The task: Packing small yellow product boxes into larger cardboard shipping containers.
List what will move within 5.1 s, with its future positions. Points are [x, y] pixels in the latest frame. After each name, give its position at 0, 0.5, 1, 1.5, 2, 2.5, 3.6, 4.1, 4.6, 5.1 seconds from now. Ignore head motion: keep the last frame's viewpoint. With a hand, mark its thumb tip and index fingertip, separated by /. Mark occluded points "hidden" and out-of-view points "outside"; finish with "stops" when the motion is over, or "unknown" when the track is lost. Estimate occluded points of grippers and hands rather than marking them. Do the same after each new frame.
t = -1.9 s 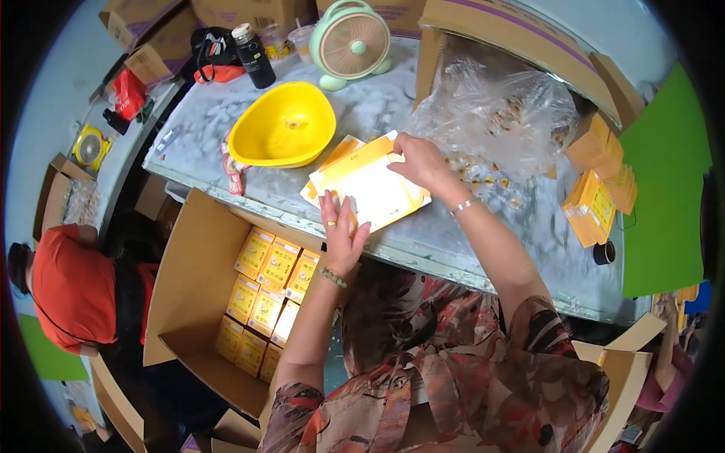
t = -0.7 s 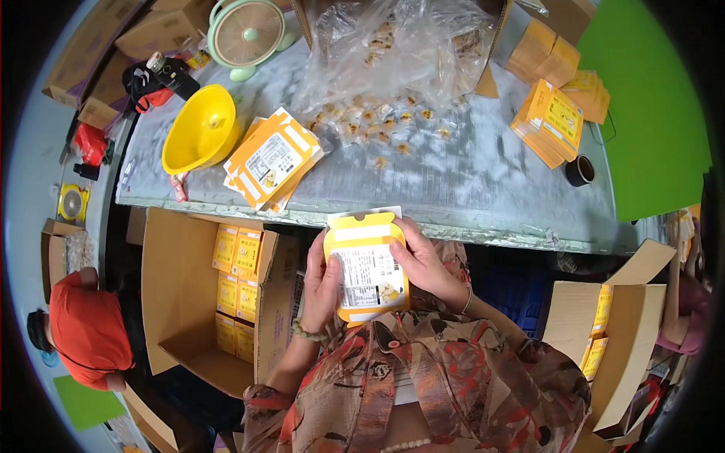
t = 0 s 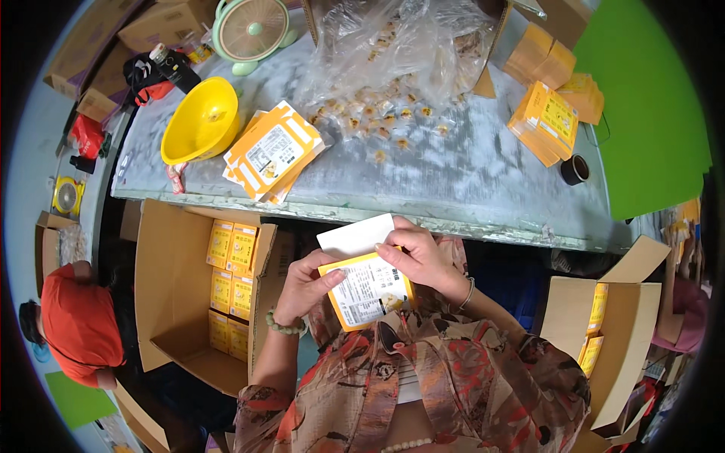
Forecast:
yellow and white product box: [367, 281] [324, 215] [346, 202] [362, 182] [360, 182] [360, 186] [321, 213] [350, 193] [357, 188] [357, 184]
handful of wrapped candies: hidden [386, 145] [423, 168] [426, 177] hidden hidden hidden hidden hidden hidden
handful of wrapped candies: hidden hidden hidden hidden hidden hidden [357, 139] [429, 171] stops
left hand: [340, 278]/[344, 259] [292, 228]/[293, 217] [315, 214]/[314, 206] [338, 196]/[336, 190] [327, 207]/[336, 199] [335, 204]/[333, 196] [293, 240]/[305, 223] [322, 213]/[325, 205] [332, 206]/[326, 197] [333, 201]/[331, 194]
right hand: [380, 252]/[381, 249] [382, 161]/[384, 139] [426, 174]/[431, 145] [444, 180]/[448, 160] [424, 151]/[417, 140] [425, 169]/[419, 154] [355, 147]/[357, 125] [435, 178]/[432, 154] [446, 166]/[447, 150] [469, 184]/[474, 168]

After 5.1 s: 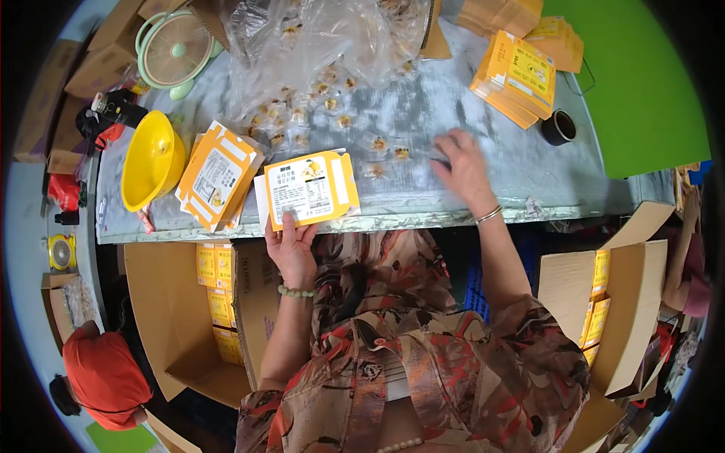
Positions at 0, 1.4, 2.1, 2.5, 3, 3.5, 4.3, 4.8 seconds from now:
yellow and white product box: [307, 190] [348, 280] [353, 272] [223, 287] [218, 318] [234, 309] [214, 307] [214, 307]
yellow and white product box: [219, 177] [219, 177] [219, 177] [219, 177] [219, 177] [219, 177] [224, 173] [219, 194]
left hand: [284, 216]/[283, 207] [306, 279]/[314, 269] [297, 289]/[293, 265] [179, 285]/[206, 262] [218, 334]/[217, 333] [233, 318]/[238, 319] [248, 207]/[222, 185] [223, 230]/[184, 210]
right hand: [433, 165]/[436, 146] [363, 261]/[351, 236] [373, 261]/[361, 249] [215, 356]/[161, 327] [269, 218]/[264, 222] [299, 202]/[299, 204] [238, 144]/[240, 126] [258, 160]/[254, 142]

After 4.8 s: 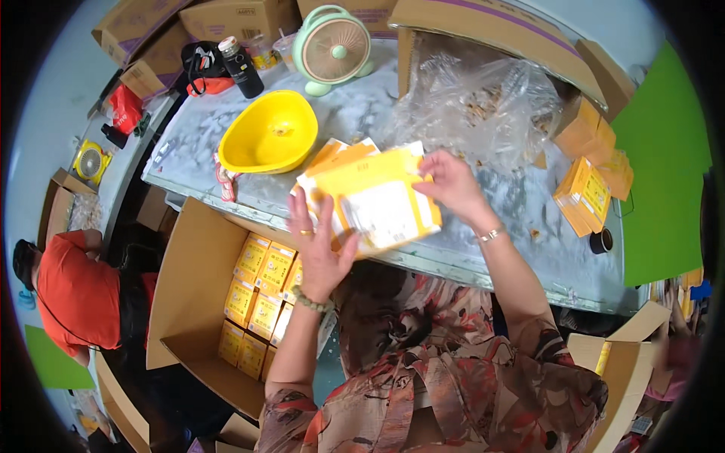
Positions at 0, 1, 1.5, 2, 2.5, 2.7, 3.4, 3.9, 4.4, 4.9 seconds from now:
yellow and white product box: [372, 202] [446, 302] [442, 313] [421, 309] [406, 249] [423, 248] [418, 236] [436, 230] [398, 254] [423, 231]
handful of wrapped candies: hidden hidden hidden hidden [463, 203] [481, 225] [488, 238] hidden hidden hidden
left hand: [354, 235]/[333, 198] [422, 293]/[411, 266] [408, 287]/[414, 272] [390, 295]/[393, 283] [371, 255]/[374, 248] [391, 258]/[386, 246] [392, 247]/[385, 239] [404, 246]/[406, 241] [363, 275]/[369, 266] [391, 248]/[392, 243]
right hand: [416, 190]/[418, 175] [474, 285]/[484, 254] [463, 293]/[457, 272] [515, 231]/[532, 217] [459, 209]/[460, 194] [477, 229]/[476, 215] [502, 250]/[508, 219] [469, 247]/[467, 218] [430, 203]/[432, 182] [527, 226]/[528, 212]

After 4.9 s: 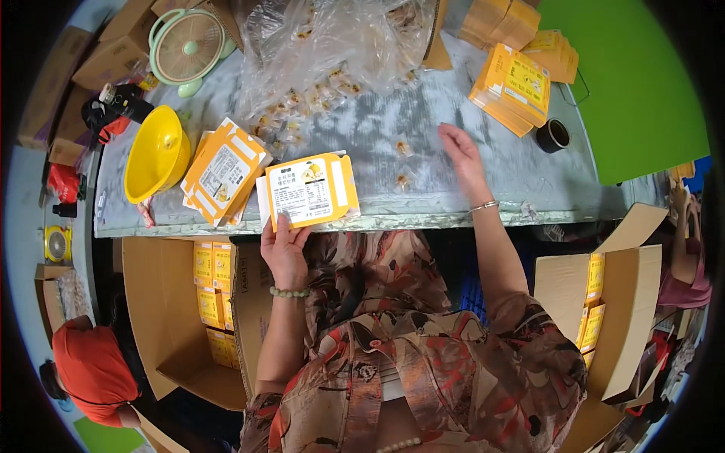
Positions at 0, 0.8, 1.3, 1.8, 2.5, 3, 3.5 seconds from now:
yellow and white product box: [307, 190] [307, 204] [340, 172] [288, 198] [316, 186] [330, 183] [333, 175]
handful of wrapped candies: hidden hidden hidden hidden [420, 142] [421, 152] [418, 172]
left hand: [279, 219]/[282, 212] [278, 233]/[281, 224] [312, 193]/[312, 188] [269, 236]/[283, 220] [284, 217]/[293, 209] [296, 210]/[303, 203] [302, 200]/[306, 194]
right hand: [441, 142]/[440, 126] [358, 112]/[349, 105] [394, 160]/[396, 141] [344, 118]/[336, 93] [417, 169]/[425, 127] [443, 165]/[443, 143] [421, 184]/[420, 159]

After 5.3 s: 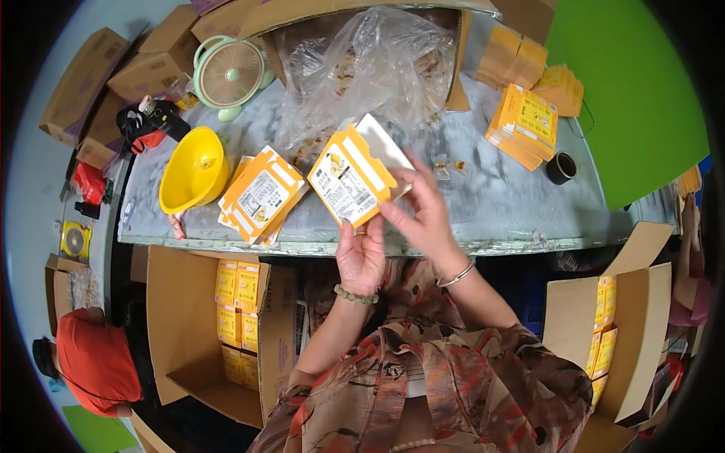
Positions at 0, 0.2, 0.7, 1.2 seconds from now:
yellow and white product box: [356, 173] [379, 178] [379, 297] [373, 302]
left hand: [341, 223]/[352, 205] [370, 264]/[379, 253] [362, 314]/[334, 271] [341, 298]/[352, 290]
right hand: [390, 196]/[400, 157] [410, 188]/[414, 154] [411, 284]/[401, 239] [399, 287]/[384, 281]

